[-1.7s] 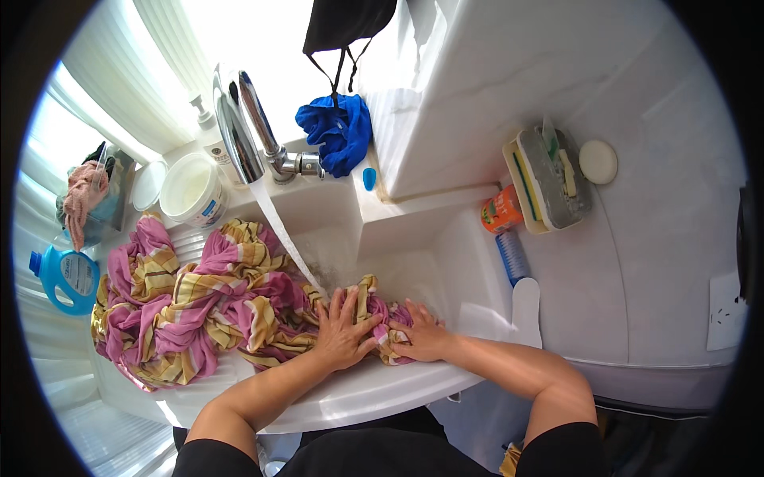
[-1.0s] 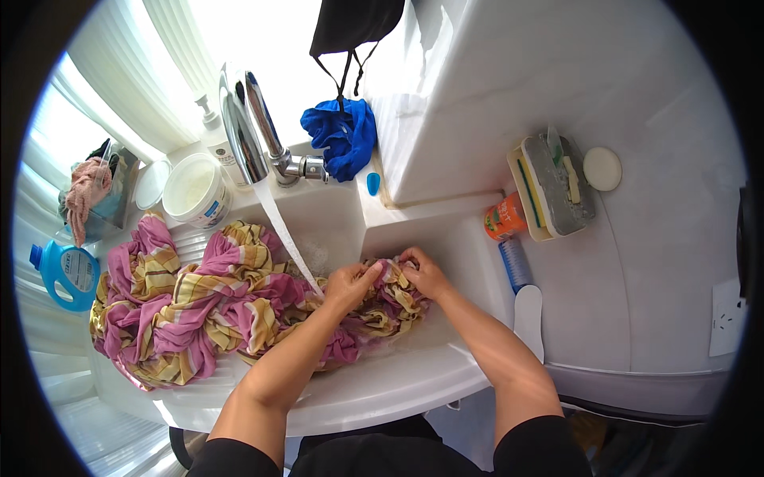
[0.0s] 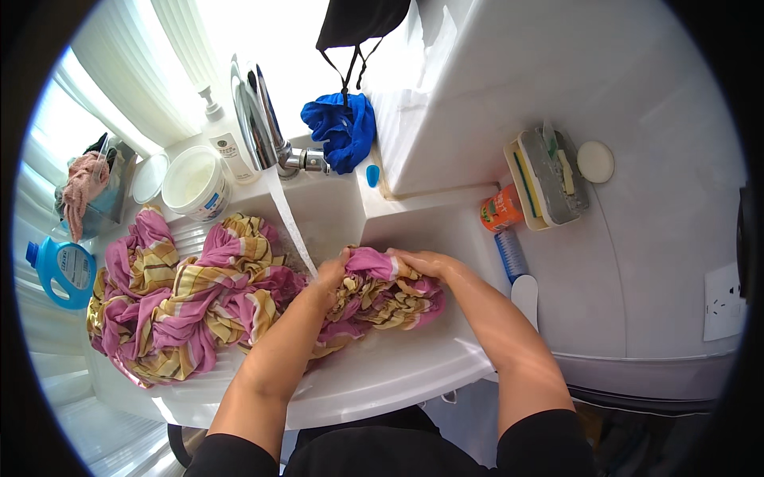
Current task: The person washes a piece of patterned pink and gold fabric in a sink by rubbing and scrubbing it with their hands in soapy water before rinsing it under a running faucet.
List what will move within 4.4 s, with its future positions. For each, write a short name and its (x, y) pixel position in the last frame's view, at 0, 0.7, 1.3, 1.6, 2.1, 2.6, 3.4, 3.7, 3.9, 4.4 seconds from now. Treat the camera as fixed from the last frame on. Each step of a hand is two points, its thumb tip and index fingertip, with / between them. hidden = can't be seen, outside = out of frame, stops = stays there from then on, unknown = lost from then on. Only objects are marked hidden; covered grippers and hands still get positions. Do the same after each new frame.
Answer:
pink and gold patterned fabric: (245, 303) (241, 316) (242, 308) (240, 319) (246, 301) (242, 312) (244, 312) (241, 304) (244, 301) (246, 309)
left hand: (345, 245)/(363, 262) (382, 285)/(376, 276) (384, 324)/(376, 304) (377, 302)/(368, 306) (325, 256)/(325, 255) (371, 279)/(357, 271) (385, 325)/(375, 305) (388, 288)/(366, 288) (401, 315)/(384, 288) (275, 281)/(253, 242)
right hand: (392, 254)/(396, 273) (396, 277)/(400, 267) (382, 338)/(382, 309) (379, 311)/(382, 304) (418, 274)/(423, 251) (381, 298)/(381, 276) (401, 338)/(393, 305) (393, 304)/(393, 284) (418, 311)/(418, 299) (320, 330)/(308, 288)

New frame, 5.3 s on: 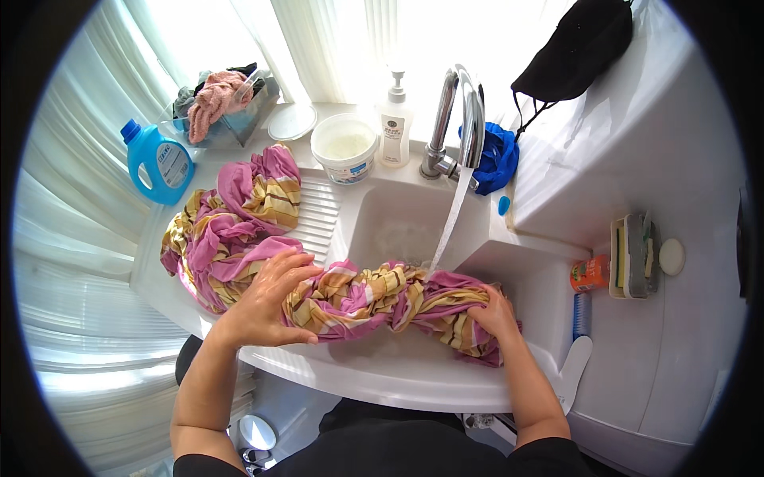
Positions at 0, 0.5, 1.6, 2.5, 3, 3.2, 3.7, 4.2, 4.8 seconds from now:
pink and gold patterned fabric: (325, 292) (317, 271) (338, 267) (337, 279) (327, 272) (341, 278) (330, 277) (332, 270) (348, 264)
left hand: (318, 337)/(316, 273) (321, 227)/(295, 244) (397, 276)/(391, 248) (239, 196)/(223, 186) (383, 271)/(378, 271) (344, 234)/(333, 235) (388, 294)/(396, 268) (381, 299)/(375, 294) (326, 220)/(312, 216)
right hand: (468, 311)/(479, 282) (402, 275)/(404, 264) (428, 293)/(443, 267) (486, 347)/(497, 325) (416, 301)/(418, 286) (454, 279)/(446, 276) (383, 315)/(392, 275) (446, 325)/(443, 308) (416, 329)/(415, 300)

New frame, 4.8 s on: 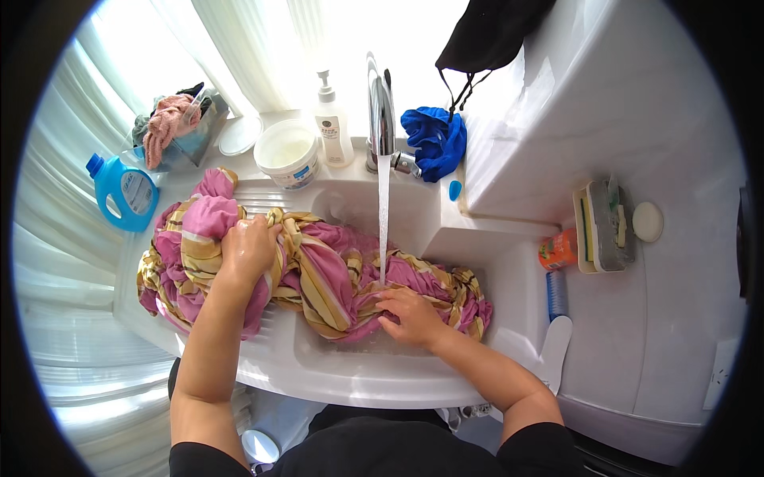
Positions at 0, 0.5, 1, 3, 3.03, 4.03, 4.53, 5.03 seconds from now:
pink and gold patterned fabric: (304, 268) (304, 276) (298, 265) (302, 287) (301, 287) (314, 273) (294, 280) (296, 275)
left hand: (277, 228)/(265, 226) (354, 296)/(348, 286) (367, 258)/(370, 242) (393, 316)/(385, 289) (392, 314)/(383, 287) (303, 229)/(316, 255) (364, 299)/(356, 279) (375, 250)/(368, 243)
right hand: (382, 327)/(377, 298) (392, 314)/(390, 279) (381, 282)/(382, 254) (401, 352)/(400, 298) (396, 349)/(398, 295) (420, 327)/(429, 294) (368, 297)/(376, 254) (374, 281)/(375, 265)

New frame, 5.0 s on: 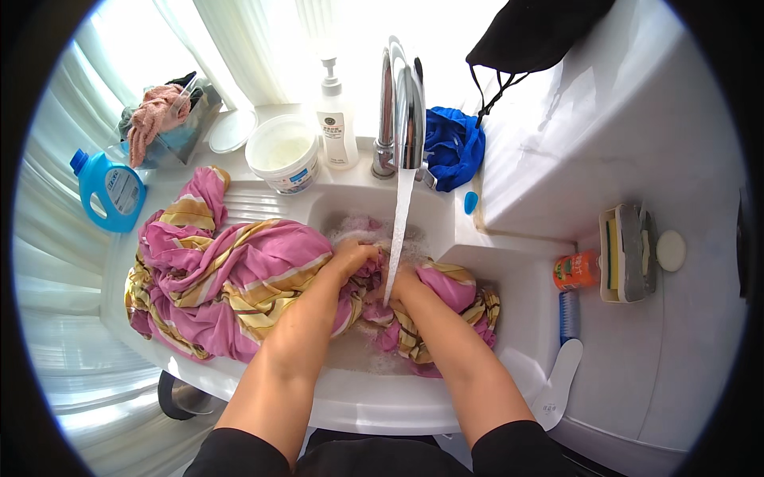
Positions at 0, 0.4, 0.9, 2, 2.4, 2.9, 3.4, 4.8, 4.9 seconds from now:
pink and gold patterned fabric: (292, 284) (294, 288) (299, 303) (305, 324) (297, 290) (294, 292) (296, 297) stops
left hand: (379, 259)/(371, 251) (389, 269)/(391, 270) (406, 349)/(381, 311) (218, 293)/(239, 295) (361, 311)/(342, 304) (391, 291)/(378, 281) (403, 364)/(391, 341) (381, 292)/(378, 286) (390, 328)/(384, 307)
right hand: (376, 292)/(378, 274) (402, 355)/(399, 347) (398, 369)/(396, 318) (426, 357)/(426, 293) (395, 275)/(389, 250) (400, 296)/(398, 287) (365, 274)/(376, 256) (395, 362)/(400, 328) (396, 380)/(400, 336)

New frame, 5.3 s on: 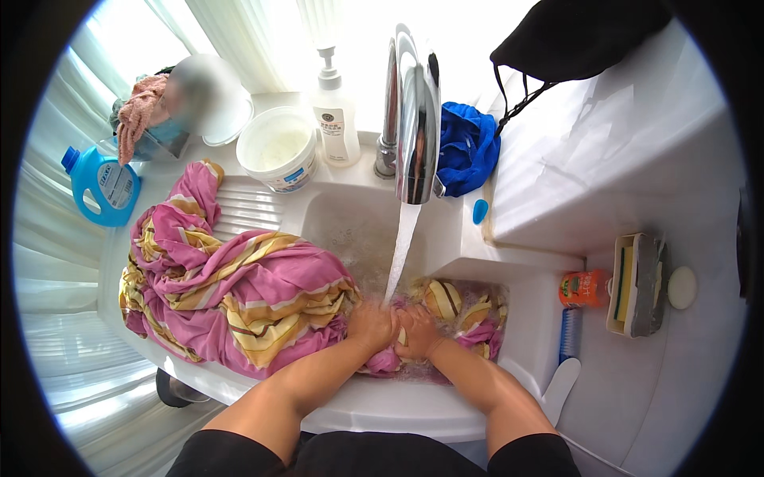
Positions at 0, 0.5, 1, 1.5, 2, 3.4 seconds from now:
pink and gold patterned fabric: (295, 301) (291, 286) (302, 307) (294, 317) (290, 302) (292, 304)
left hand: (394, 313)/(388, 308) (392, 298)/(372, 287) (356, 367)/(342, 328) (253, 331)/(244, 319) (250, 274)/(243, 246) (391, 347)/(395, 331)
right hand: (393, 343)/(395, 312) (420, 322)/(427, 320) (563, 317)/(554, 310) (392, 370)/(392, 309) (383, 283)/(384, 256) (443, 339)/(436, 320)

